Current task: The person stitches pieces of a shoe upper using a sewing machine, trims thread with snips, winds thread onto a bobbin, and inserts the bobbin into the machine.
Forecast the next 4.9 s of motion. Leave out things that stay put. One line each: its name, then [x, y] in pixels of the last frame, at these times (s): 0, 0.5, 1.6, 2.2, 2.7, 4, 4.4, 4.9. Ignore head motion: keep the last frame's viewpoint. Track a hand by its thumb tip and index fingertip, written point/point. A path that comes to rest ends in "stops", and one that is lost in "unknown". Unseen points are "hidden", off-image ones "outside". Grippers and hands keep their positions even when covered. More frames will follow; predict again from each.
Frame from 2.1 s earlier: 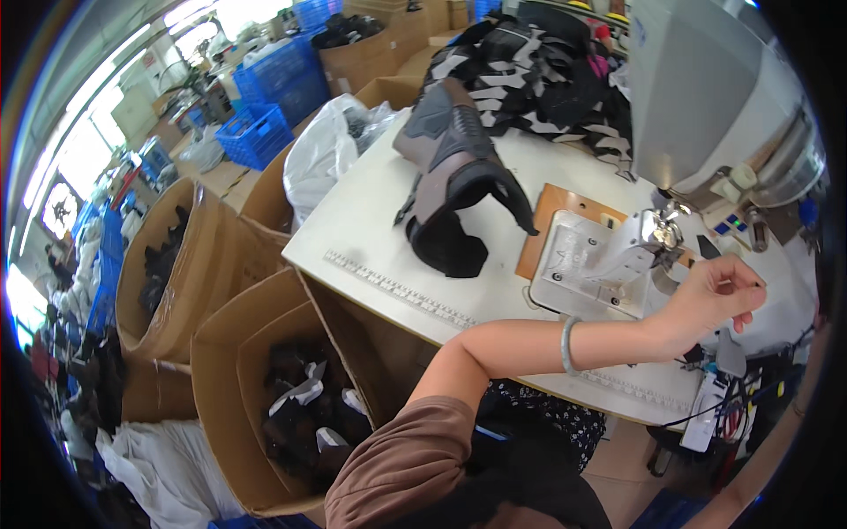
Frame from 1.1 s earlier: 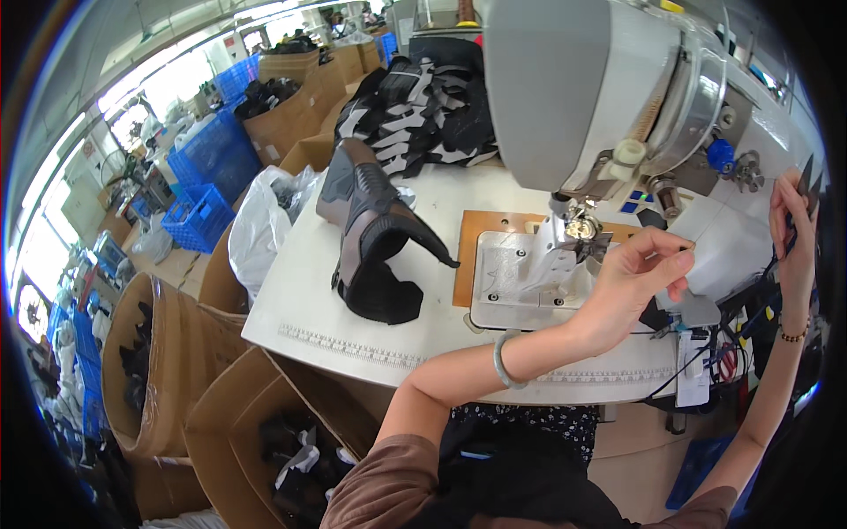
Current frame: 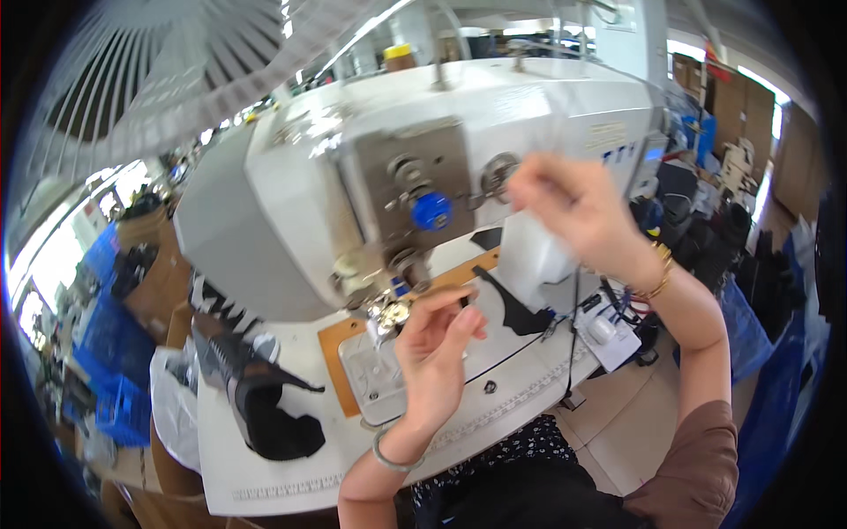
blue-handled thread snips: [556, 192] [562, 51] [575, 164] [600, 134] [558, 377] [469, 349] [466, 354] [464, 359]
bobbin wound with black thread: [464, 302] [501, 313] [528, 249] [523, 254] hidden [441, 367] [442, 368] [434, 365]
round metal bobbin case: [490, 386] [490, 386] [490, 386] [490, 386] hidden [451, 368] [447, 370] [436, 365]
left hand: [469, 313]/[468, 293] [511, 322]/[498, 296] [541, 259]/[472, 191] [540, 263]/[492, 175] [523, 388]/[523, 325] [432, 372]/[431, 360] [445, 383]/[439, 356] [435, 374]/[432, 355]
right hand: [532, 196]/[531, 205] [569, 31]/[552, 9] [551, 172]/[560, 174] [559, 134]/[580, 164] [545, 389]/[531, 369] [449, 368]/[456, 370] [445, 368]/[458, 375] [444, 373]/[458, 387]

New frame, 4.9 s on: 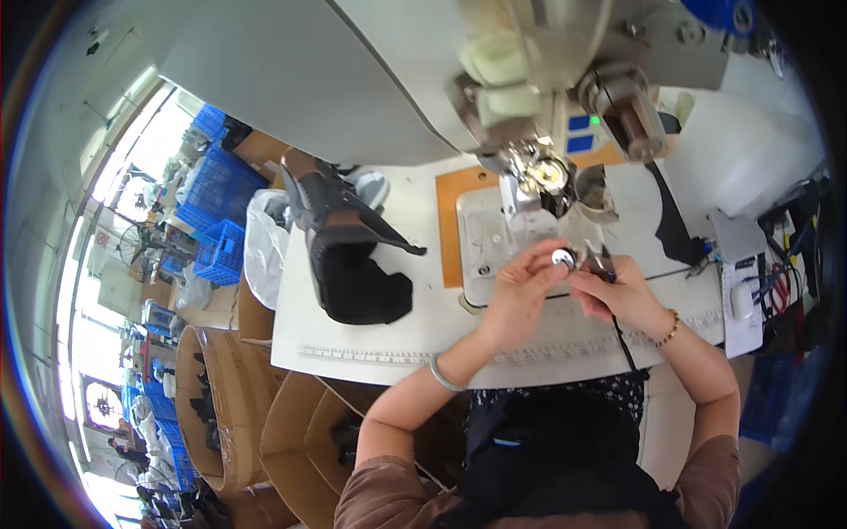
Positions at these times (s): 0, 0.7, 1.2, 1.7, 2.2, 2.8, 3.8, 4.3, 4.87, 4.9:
blue-handled thread snips: [601, 266] [588, 261] [588, 267] [603, 245] [636, 251] [585, 281] [591, 266] [585, 260] [589, 328] [594, 325]
bobbin wound with black thread: [562, 258] [548, 258] [538, 249] [536, 252] [538, 255] [544, 253] [540, 254] [565, 286] [543, 259] [543, 260]
round metal bobbin case: [564, 258] [549, 256] [540, 247] [537, 250] [541, 254] [546, 251] [542, 252] [567, 284] [544, 260] [544, 260]
left hand: [559, 271]/[563, 244] [544, 269]/[543, 240] [533, 259]/[534, 230] [529, 256]/[534, 233] [528, 261]/[528, 236] [536, 263]/[539, 236] [537, 261]/[534, 234] [563, 292]/[569, 276] [522, 247]/[547, 234] [521, 247]/[549, 238]
right hand: [572, 275]/[580, 297] [558, 283]/[561, 265] [563, 284]/[567, 280] [579, 258]/[586, 258] [608, 256]/[604, 257] [562, 299]/[567, 298] [590, 266]/[584, 255] [577, 268]/[575, 256] [566, 343]/[573, 329] [570, 340]/[575, 325]

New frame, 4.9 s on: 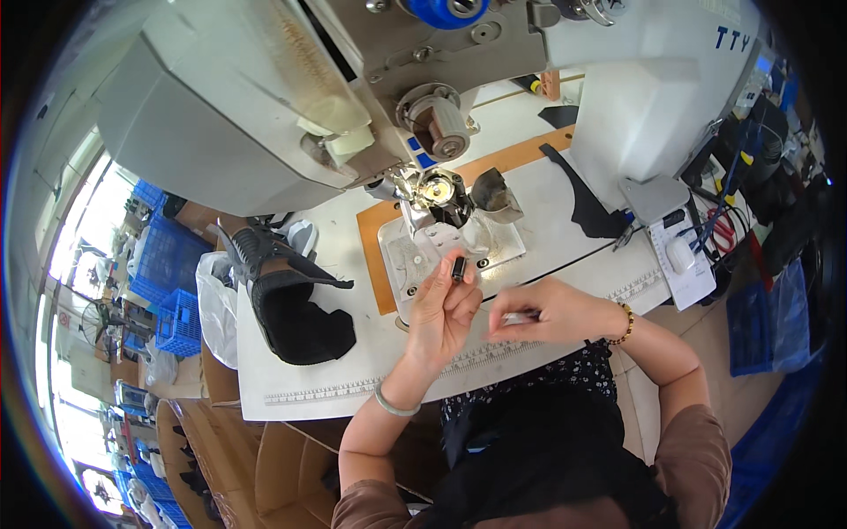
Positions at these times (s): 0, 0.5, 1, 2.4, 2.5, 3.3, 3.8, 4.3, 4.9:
blue-handled thread snips: [520, 316] [527, 257] [542, 190] [468, 179] [457, 176] [434, 237] [428, 312] [402, 330] [370, 293]
bobbin wound with black thread: [458, 268] [478, 264] [490, 186] hidden hidden hidden hidden hidden hidden
round metal bobbin case: [459, 268] [478, 264] [487, 186] hidden hidden [437, 191] stops
left hand: [435, 262]/[461, 247] [439, 247]/[480, 251] [452, 227]/[472, 214] [380, 248]/[390, 250] [369, 245]/[381, 252] [367, 241]/[377, 246] [389, 242]/[401, 243] [378, 234]/[399, 227] [252, 319]/[254, 314]
right hand: [500, 335]/[502, 320] [493, 271]/[480, 251] [499, 197]/[498, 179] [446, 205]/[449, 190] [439, 204]/[445, 192] [440, 242]/[421, 221] [426, 294]/[406, 286] [415, 308]/[385, 293] [384, 298]/[353, 251]

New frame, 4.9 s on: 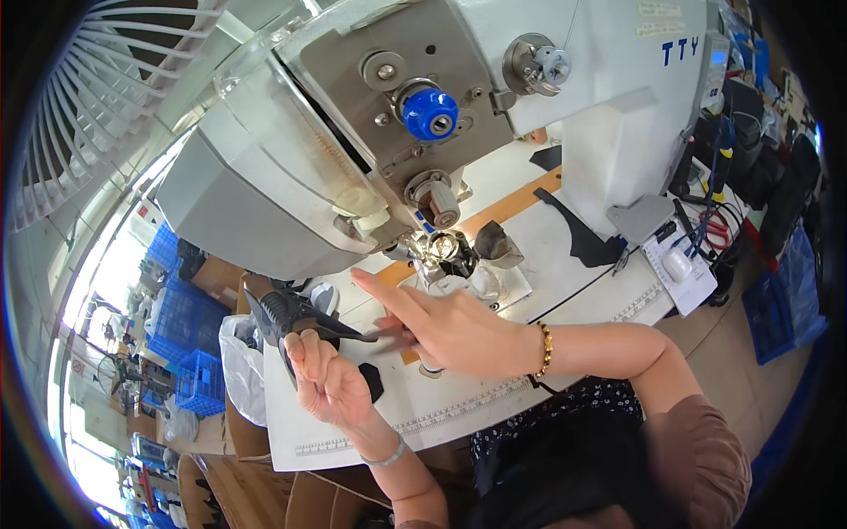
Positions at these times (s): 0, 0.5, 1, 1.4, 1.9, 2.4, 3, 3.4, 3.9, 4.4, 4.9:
blue-handled thread snips: [394, 339] [343, 471] [383, 390] [407, 341] [403, 484] [401, 329] [395, 505] [393, 327] [409, 501] [495, 319] [536, 272]
loose length of black thread: hidden hidden hidden [252, 471] [387, 363] [260, 486] [346, 370] [243, 497] [392, 397] [378, 431] [354, 325]
left hand: [292, 365]/[293, 362] [357, 343]/[360, 337] [256, 382]/[242, 373] [210, 476]/[199, 477] [367, 304]/[388, 276] [198, 483]/[187, 483] [307, 327]/[301, 292] [193, 497]/[182, 497] [402, 341]/[431, 332] [459, 391]/[475, 387] [311, 296]/[323, 287]
right hand: [407, 342]/[377, 304] [356, 433]/[347, 421] [419, 491]/[392, 476] [418, 340]/[406, 319] [408, 466]/[392, 451] [412, 334]/[407, 316] [405, 479]/[381, 471] [410, 334]/[394, 307] [418, 481]/[408, 473] [469, 310]/[447, 322] [516, 267]/[512, 268]

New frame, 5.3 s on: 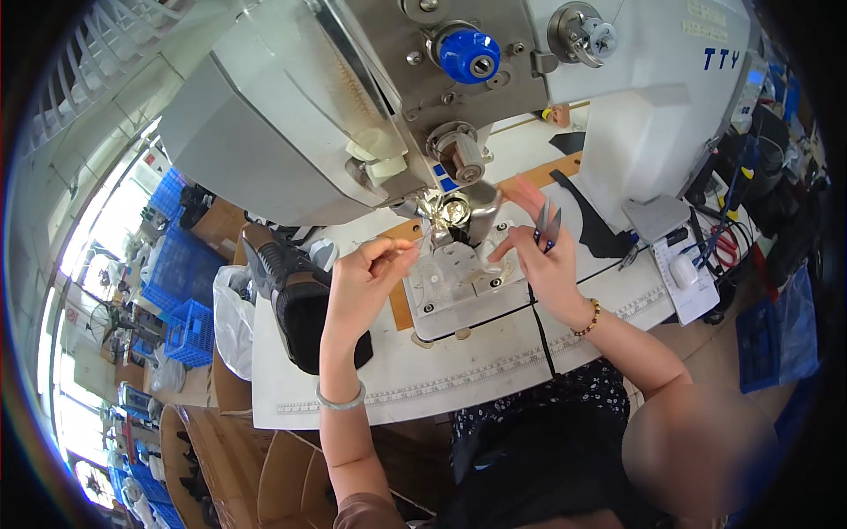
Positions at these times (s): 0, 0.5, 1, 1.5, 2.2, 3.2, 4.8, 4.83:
blue-handled thread snips: [544, 238] [536, 192] [484, 200] [501, 186] [520, 170] [537, 288] stops
curved metal hook cover: [484, 212] [467, 216] stops
left hand: [396, 245]/[401, 247] [408, 201]/[399, 185] [412, 208]/[406, 190] [408, 214]/[408, 202] [412, 229]/[413, 234] [440, 397]/[441, 403] [527, 351]/[532, 348] [527, 352]/[532, 349]
right hand: [522, 231]/[526, 180] [533, 211]/[534, 188] [496, 220]/[493, 191] [499, 185]/[489, 161] [525, 187]/[525, 164] [423, 422]/[418, 424] [628, 319]/[621, 322] [627, 316]/[619, 318]

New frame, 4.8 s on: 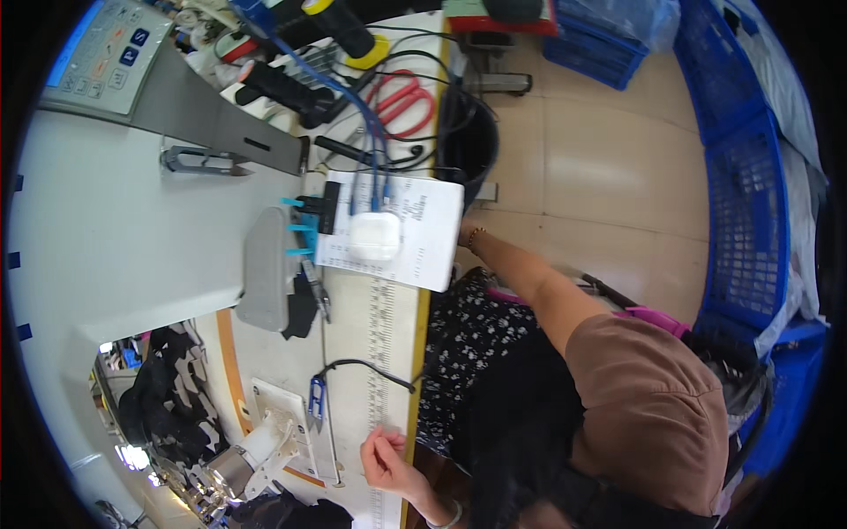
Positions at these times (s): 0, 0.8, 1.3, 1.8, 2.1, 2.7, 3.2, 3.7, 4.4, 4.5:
left hand: [374, 440]/[376, 429] [384, 438]/[386, 428] [385, 444]/[384, 436] [360, 495]/[354, 490] [317, 498]/[309, 495] [285, 492]/[267, 492] [262, 497]/[248, 495] [258, 499]/[250, 489] [262, 492]/[261, 483] [261, 492]/[260, 483]
right hand: [444, 216]/[442, 225] [517, 189]/[519, 192] [489, 192]/[488, 186] [544, 288]/[547, 281] [309, 483]/[294, 474] [246, 478]/[240, 472] [244, 460]/[232, 446] [199, 456]/[209, 452] [200, 454]/[205, 450] [202, 446]/[209, 442]

